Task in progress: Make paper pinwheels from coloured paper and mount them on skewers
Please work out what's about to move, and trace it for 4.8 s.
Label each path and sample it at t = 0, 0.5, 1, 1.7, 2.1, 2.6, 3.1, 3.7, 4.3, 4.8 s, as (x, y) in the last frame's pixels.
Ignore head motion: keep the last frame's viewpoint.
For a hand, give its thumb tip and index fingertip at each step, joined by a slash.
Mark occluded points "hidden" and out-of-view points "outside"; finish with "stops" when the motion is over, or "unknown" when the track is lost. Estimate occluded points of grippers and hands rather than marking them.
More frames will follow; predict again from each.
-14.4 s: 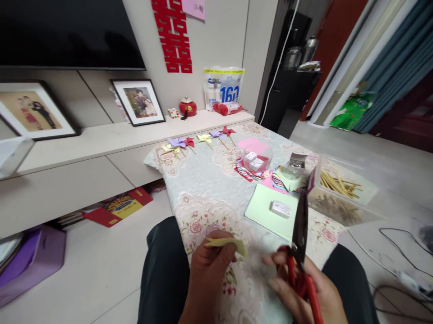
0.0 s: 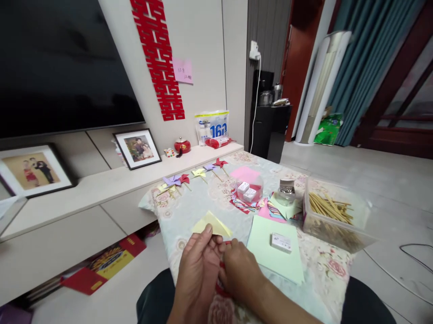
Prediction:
yellow paper square: (211, 225) (244, 207) (261, 221) (265, 225) (261, 229) (261, 228) (264, 225) (270, 220) (272, 218) (267, 223)
red-handled scissors: (224, 257) (218, 248) stops
left hand: (214, 226)/(207, 233) (248, 206)/(245, 210) (265, 220)/(261, 220) (263, 223)/(259, 214) (257, 220)/(251, 221) (256, 223)/(251, 220) (250, 214)/(253, 212) (262, 225)/(256, 218) (266, 225)/(265, 221) (275, 231)/(264, 218)
right hand: (222, 267)/(223, 255) (274, 216)/(274, 225) (268, 220)/(268, 220) (269, 223)/(267, 221) (270, 225)/(264, 210) (263, 243)/(256, 217) (270, 221)/(262, 215) (275, 213)/(265, 213) (270, 221)/(268, 217) (269, 225)/(265, 214)

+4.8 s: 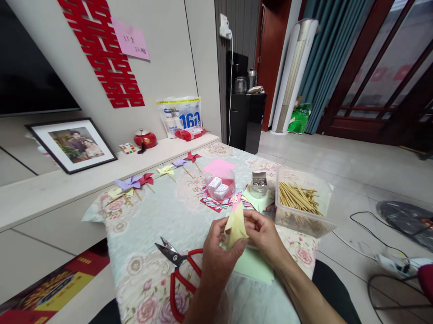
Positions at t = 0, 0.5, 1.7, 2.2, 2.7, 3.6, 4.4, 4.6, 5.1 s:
yellow paper square: (236, 226) (239, 228) (238, 223) (232, 224) (230, 228) (221, 222) (226, 222) (227, 222) (227, 228)
left hand: (243, 235)/(233, 220) (237, 230)/(229, 220) (228, 224)/(228, 220) (237, 227)/(237, 216) (234, 226)/(231, 221) (225, 225)/(224, 222) (227, 226)/(226, 239) (228, 227)/(227, 242) (229, 226)/(228, 231)
right hand: (238, 228)/(235, 215) (247, 217)/(235, 213) (248, 216)/(251, 216) (243, 219)/(245, 220) (238, 222)/(239, 217) (231, 245)/(220, 250) (234, 233)/(235, 241) (235, 230)/(238, 240) (236, 229)/(238, 239)

